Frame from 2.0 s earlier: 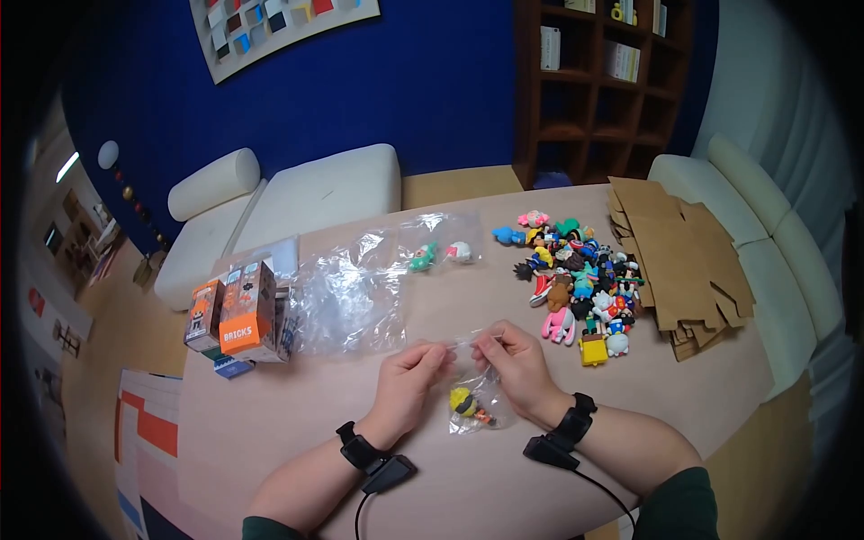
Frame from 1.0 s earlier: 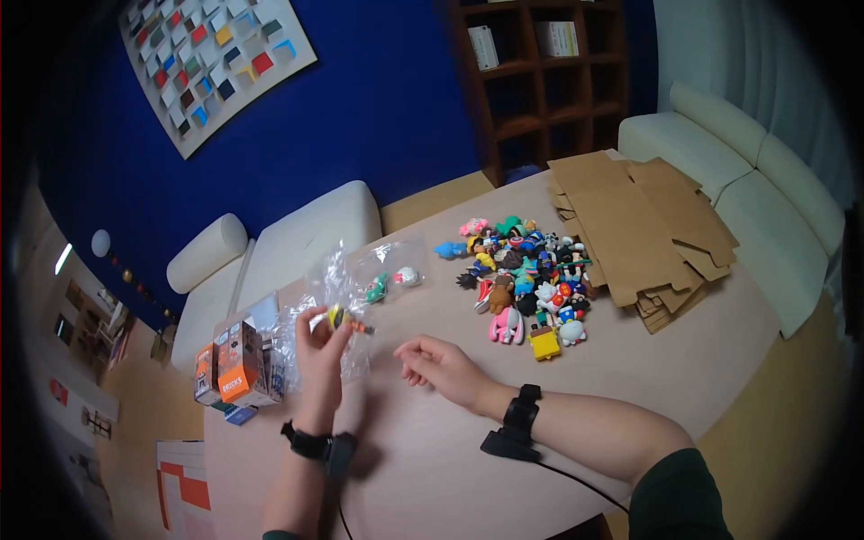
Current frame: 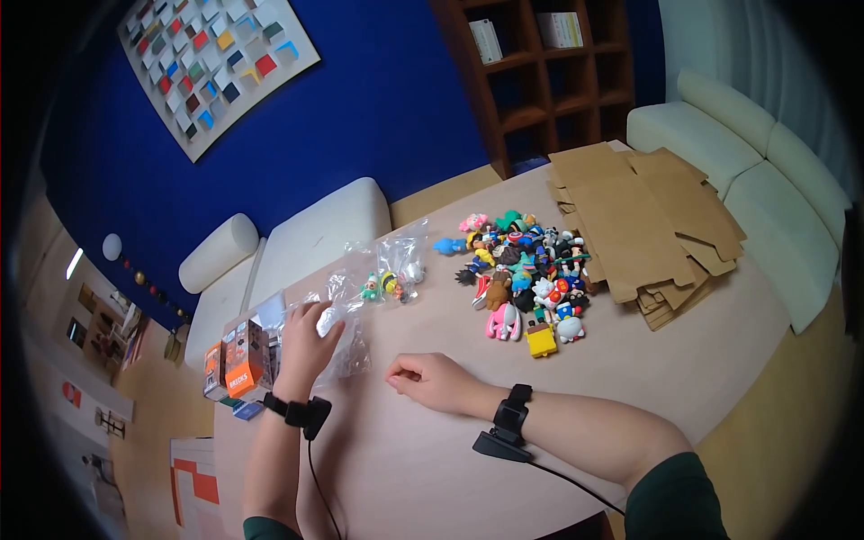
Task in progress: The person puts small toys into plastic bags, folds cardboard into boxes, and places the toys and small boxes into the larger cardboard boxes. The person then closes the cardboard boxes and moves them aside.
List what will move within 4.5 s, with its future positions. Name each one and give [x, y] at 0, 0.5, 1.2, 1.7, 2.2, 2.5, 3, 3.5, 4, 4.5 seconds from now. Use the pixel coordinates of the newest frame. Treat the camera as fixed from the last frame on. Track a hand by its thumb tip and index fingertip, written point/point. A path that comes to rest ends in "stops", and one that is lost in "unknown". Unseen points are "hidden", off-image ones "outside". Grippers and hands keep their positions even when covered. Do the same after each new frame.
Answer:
pink and white toy: [504, 321] [504, 321] [504, 321] [504, 321] [504, 321] [504, 321] [504, 321] [504, 321] [499, 328] [476, 347]
clear zip bag: hidden [316, 348] [377, 372] [403, 355] [387, 391] [380, 377] [395, 400] [398, 405] [376, 373] [378, 376]
left hand: [340, 326]/[328, 305] [320, 361]/[320, 346] [357, 359]/[360, 342] [369, 372]/[369, 334] [395, 381]/[406, 380] [383, 374]/[384, 356] [411, 415]/[408, 358] [415, 428]/[417, 368] [367, 380]/[388, 344] [380, 388]/[394, 349]
right hand: [393, 381]/[394, 382] [395, 384]/[394, 385] [408, 346]/[416, 313] [422, 325]/[429, 315] [385, 363]/[373, 355] [381, 380]/[373, 371] [418, 424]/[404, 398] [428, 435]/[388, 403] [485, 337]/[474, 327] [461, 352]/[448, 346]

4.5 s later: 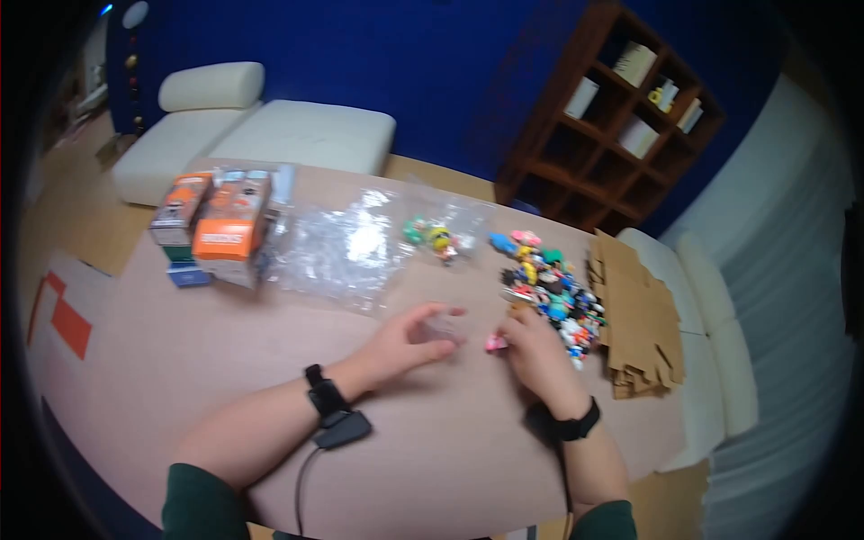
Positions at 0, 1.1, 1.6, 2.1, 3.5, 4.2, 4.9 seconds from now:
pink and white toy: [497, 343] [455, 351] [450, 372] [451, 369] [440, 381] stops
clear zip bag: [439, 332] [443, 368] [465, 356] [460, 345] [447, 367] [449, 367] [450, 360]
left hand: [454, 348]/[459, 312] [460, 368]/[478, 342] [458, 346]/[481, 339] [448, 336]/[465, 338] [445, 340]/[441, 343] [450, 341]/[444, 341] [450, 337]/[448, 339]
right hand: [510, 345]/[505, 335] [491, 368]/[487, 338] [512, 334]/[517, 312] [497, 318]/[494, 319] [466, 339]/[461, 335] [463, 343]/[459, 340] [471, 341]/[468, 339]

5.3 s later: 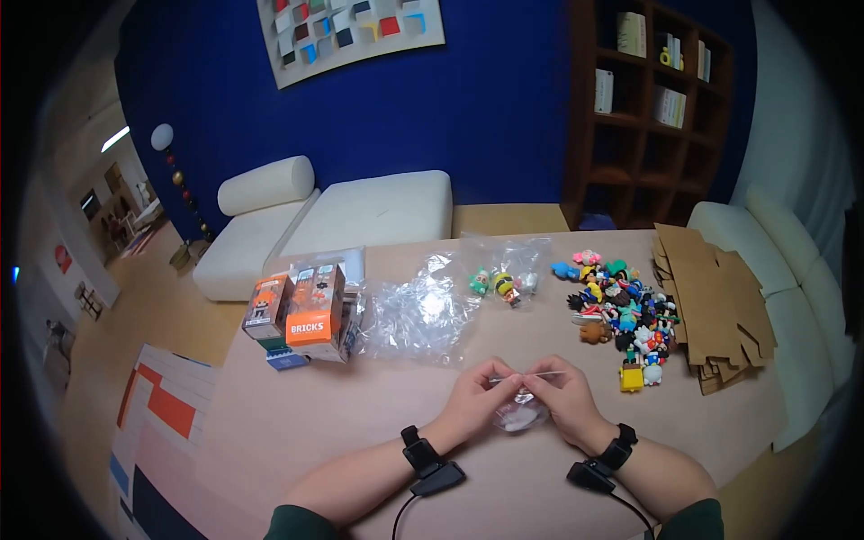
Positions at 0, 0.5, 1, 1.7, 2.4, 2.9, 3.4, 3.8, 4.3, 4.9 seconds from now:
pink and white toy: [520, 416] [529, 397] [501, 378] [502, 284] [494, 301] stops
clear zip bag: [520, 404] [532, 384] [511, 356] [506, 266] [495, 291] stops
clear zip bag: hidden hidden hidden hidden [431, 328] [447, 339] [496, 394] [521, 384] [519, 391] [516, 398]
left hand: [518, 380]/[515, 385] [538, 389]/[540, 373] [515, 382]/[505, 349] [508, 278]/[489, 246] [454, 350]/[438, 327] [448, 329]/[438, 322] [504, 364]/[496, 367] [513, 384]/[511, 376] [529, 401]/[523, 364] [520, 424]/[527, 372]
right hand: [528, 378]/[527, 370] [556, 357]/[553, 359] [561, 341]/[548, 335] [533, 370]/[525, 373] [526, 377]/[519, 378] [526, 378]/[520, 374] [537, 372]/[542, 347] [523, 394]/[524, 379] [523, 404]/[511, 396] [530, 421]/[498, 397]

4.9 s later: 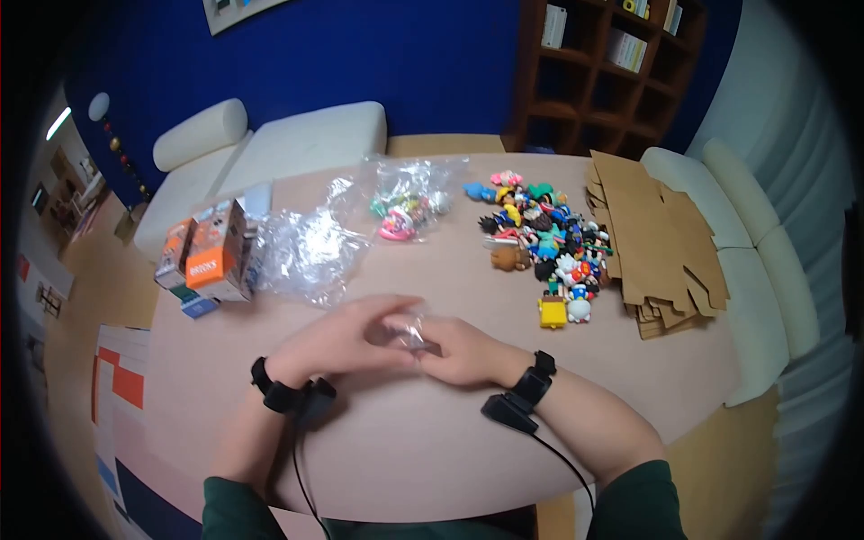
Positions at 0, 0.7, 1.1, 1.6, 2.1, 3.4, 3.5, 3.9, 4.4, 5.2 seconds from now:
brown figurine: [509, 258] [509, 258] [491, 266] [477, 262] [446, 310] [431, 347] [433, 348] [429, 357] [427, 365] [421, 366]
clear zip bag: [406, 331] [390, 309] [394, 302] [393, 302] [411, 351] [425, 329] [426, 330] [423, 340] [423, 352] [418, 353]
left hand: [409, 362]/[418, 301] [362, 276]/[393, 268] [378, 281]/[393, 266] [380, 292]/[395, 268] [404, 341]/[434, 314] [394, 295]/[400, 295] [393, 294]/[399, 294] [397, 300]/[395, 301] [405, 311]/[403, 310] [405, 310]/[404, 305]
right hand: [425, 358]/[388, 329] [509, 285]/[501, 253] [490, 296]/[477, 261] [454, 276]/[453, 264] [430, 297]/[427, 298] [420, 297]/[424, 261] [426, 294]/[428, 272] [421, 300]/[419, 294] [416, 307]/[415, 302] [417, 305]/[416, 307]

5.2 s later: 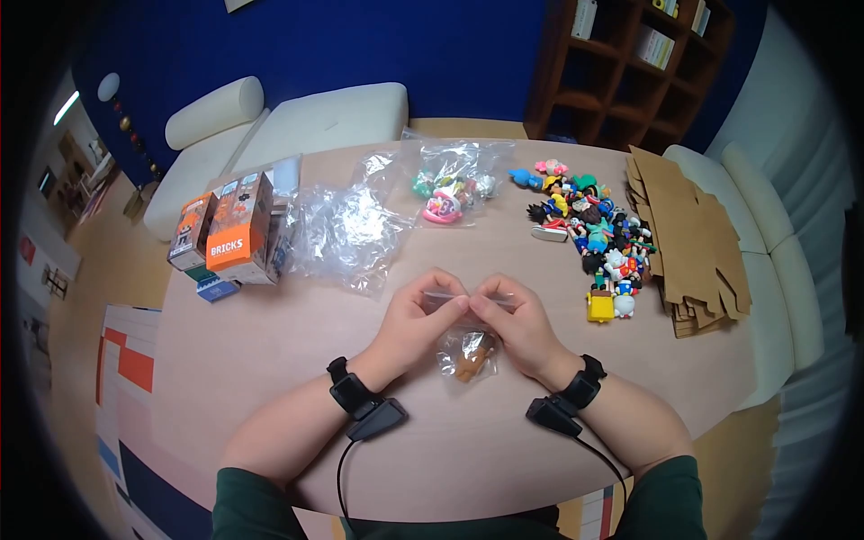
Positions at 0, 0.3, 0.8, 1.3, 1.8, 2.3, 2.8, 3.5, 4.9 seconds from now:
brown figurine: [473, 359] [474, 329] [479, 318] [414, 204] [452, 187] stops
clear zip bag: [468, 346] [479, 303] [486, 297] [415, 174] [454, 169] stops
clear zip bag: hidden hidden hidden hidden hidden [364, 242] [420, 245] [465, 336] [463, 323]
left hand: [466, 300]/[463, 294] [487, 321]/[484, 296] [489, 341]/[486, 284] [434, 211]/[396, 172] [435, 202]/[422, 186] [380, 270]/[363, 259] [390, 234]/[422, 235] [470, 313]/[470, 316] [456, 340]/[456, 306]
right hand: [477, 295]/[475, 297] [506, 274]/[505, 276] [524, 256]/[515, 255] [475, 297]/[471, 297] [482, 301]/[476, 300] [478, 301]/[474, 300] [485, 277]/[478, 262] [478, 292]/[477, 284] [462, 339]/[443, 323]

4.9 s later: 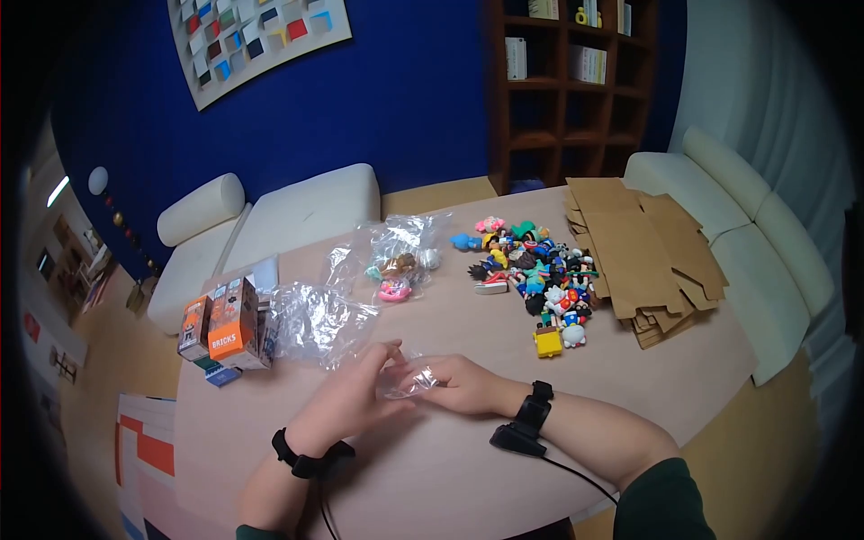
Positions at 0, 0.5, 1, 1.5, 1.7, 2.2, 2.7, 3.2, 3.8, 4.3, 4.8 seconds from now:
red toy sneaker: [491, 285] [491, 285] [491, 285] [484, 290] [486, 292] [489, 288] [486, 288] [412, 352] [406, 408] [430, 390] [433, 413]
clear zip bag: [409, 379] [401, 375] [387, 371] [388, 370] [388, 372] [391, 375] [391, 376] [399, 392] [397, 387] [415, 363] [418, 388]
left hand: [403, 394]/[396, 367] [414, 394]/[410, 348] [350, 332]/[385, 327] [357, 332]/[396, 329] [359, 333]/[396, 332] [364, 334]/[399, 330] [366, 336]/[399, 330] [377, 362]/[417, 347] [374, 366]/[424, 345] [416, 378]/[433, 351] [404, 362]/[410, 362]
right hand: [413, 393]/[396, 382] [421, 403]/[390, 377] [442, 333]/[446, 286] [481, 322]/[476, 287] [484, 324]/[475, 296] [481, 328]/[484, 304] [475, 327]/[479, 301] [417, 362]/[404, 348] [427, 368]/[423, 351] [433, 323]/[432, 318] [419, 345]/[415, 344]

